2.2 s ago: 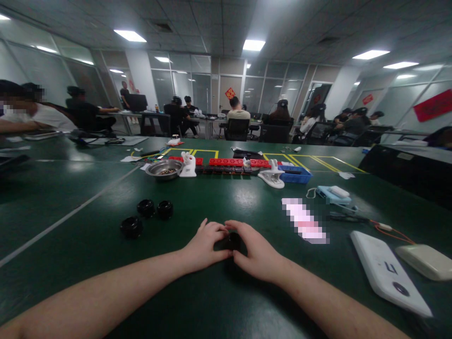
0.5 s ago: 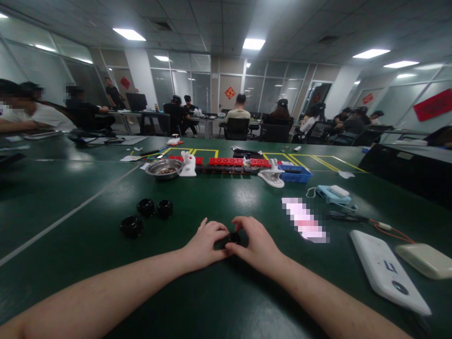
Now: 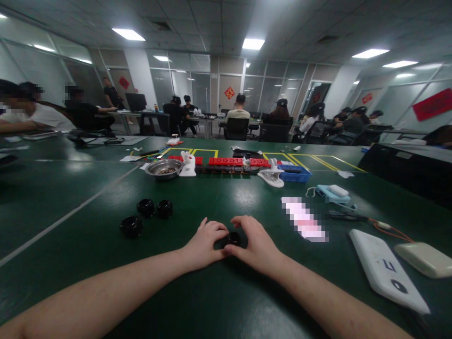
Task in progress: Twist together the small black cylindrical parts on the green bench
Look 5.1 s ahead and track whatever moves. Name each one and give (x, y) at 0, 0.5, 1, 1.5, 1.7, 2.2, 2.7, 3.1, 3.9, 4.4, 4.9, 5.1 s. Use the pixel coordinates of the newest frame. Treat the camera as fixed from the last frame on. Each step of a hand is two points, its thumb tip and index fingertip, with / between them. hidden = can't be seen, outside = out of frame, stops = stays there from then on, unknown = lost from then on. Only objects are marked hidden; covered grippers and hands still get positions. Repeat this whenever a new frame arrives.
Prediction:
right hand: (230, 247)/(231, 224) (232, 244)/(231, 223) (232, 246)/(229, 226) (235, 249)/(227, 231) (231, 246)/(231, 231) (230, 246)/(232, 229) (231, 244)/(231, 222) (232, 242)/(232, 235) (230, 245)/(232, 227) (230, 249)/(231, 228) (230, 245)/(235, 230) (237, 248)/(229, 236)

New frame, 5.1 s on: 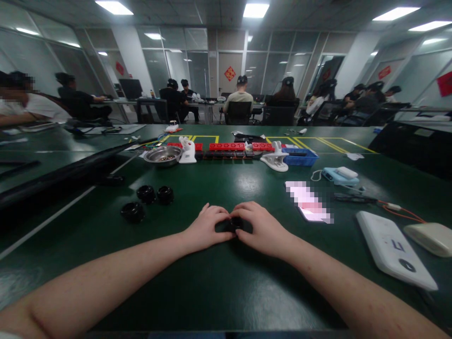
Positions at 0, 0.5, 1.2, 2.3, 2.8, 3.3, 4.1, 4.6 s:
right hand: (238, 231)/(230, 219) (240, 231)/(229, 217) (232, 226)/(239, 215) (231, 229)/(235, 216) (230, 232)/(232, 212) (234, 228)/(234, 218) (230, 231)/(234, 222) (234, 230)/(228, 216)

